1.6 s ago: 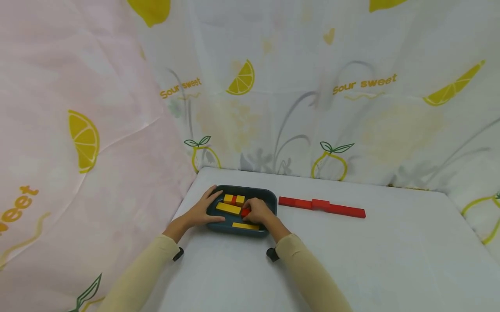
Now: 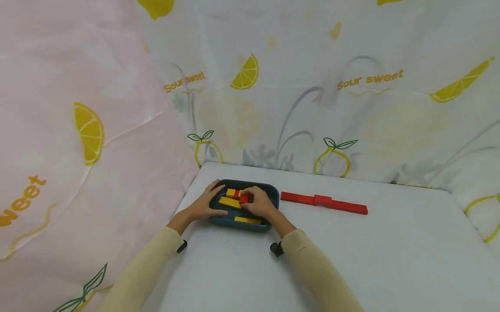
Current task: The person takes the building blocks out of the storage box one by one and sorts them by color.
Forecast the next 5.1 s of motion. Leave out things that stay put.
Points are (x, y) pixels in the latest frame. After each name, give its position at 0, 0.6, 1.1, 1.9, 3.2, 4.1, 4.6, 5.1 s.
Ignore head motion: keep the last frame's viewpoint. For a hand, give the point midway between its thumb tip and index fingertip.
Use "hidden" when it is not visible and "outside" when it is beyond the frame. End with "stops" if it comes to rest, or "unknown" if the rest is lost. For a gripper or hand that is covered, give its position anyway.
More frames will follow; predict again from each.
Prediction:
small red cube: (245, 198) (253, 197) (278, 195) (331, 200) (377, 210) (374, 210) stops
right hand: (236, 200) (245, 199) (269, 197) (324, 200) (372, 211) (369, 212) stops

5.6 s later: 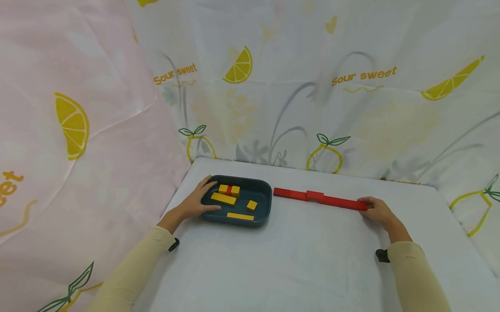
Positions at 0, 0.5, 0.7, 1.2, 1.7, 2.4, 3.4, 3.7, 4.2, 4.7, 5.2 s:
right hand: (357, 208) (357, 208) (357, 208) (358, 207) (366, 201) (271, 189) (221, 189) stops

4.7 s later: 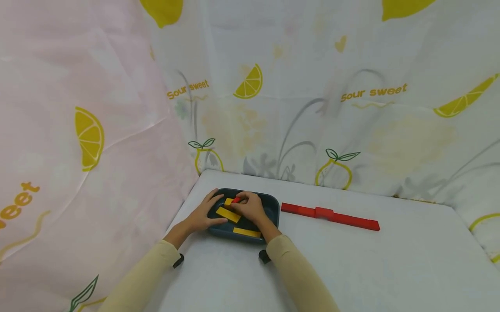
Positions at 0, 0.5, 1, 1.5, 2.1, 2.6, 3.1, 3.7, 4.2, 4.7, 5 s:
small red cube: (237, 200) (236, 202) (236, 202) (238, 203) (238, 207) (263, 203) (300, 206) (354, 214) (385, 220) (394, 226) (394, 228)
right hand: (229, 201) (230, 202) (230, 204) (231, 205) (231, 210) (256, 205) (294, 207) (348, 216) (377, 223) (390, 230) (390, 229)

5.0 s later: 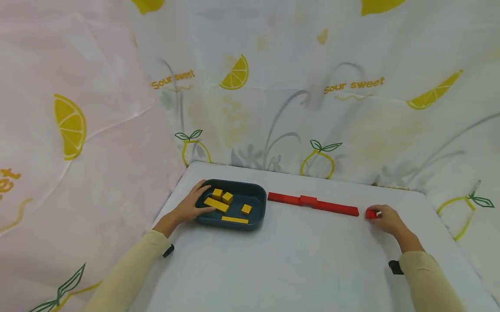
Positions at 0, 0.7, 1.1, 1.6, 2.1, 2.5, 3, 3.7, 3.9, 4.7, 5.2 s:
right hand: (367, 215) (364, 213) (362, 214) (361, 213) (360, 213) (360, 213) (359, 213) (364, 211) (367, 208) (262, 192) (225, 201)

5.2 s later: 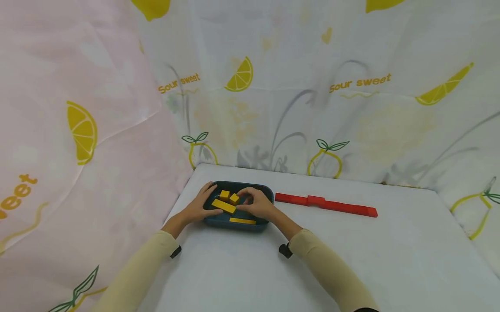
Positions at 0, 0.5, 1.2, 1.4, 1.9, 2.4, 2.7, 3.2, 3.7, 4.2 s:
long yellow block: (224, 206) (223, 206) (224, 206) (224, 207) (224, 207) (224, 207) (223, 203) (224, 200) (238, 193) (275, 196)
right hand: (232, 202) (220, 204) (220, 210) (220, 211) (221, 211) (222, 210) (222, 205) (223, 202) (237, 194) (274, 201)

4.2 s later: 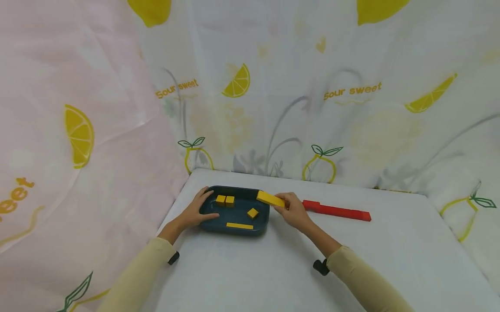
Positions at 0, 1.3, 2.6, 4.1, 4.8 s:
long yellow block: (271, 199) (282, 223) stops
right hand: (270, 204) (282, 225) stops

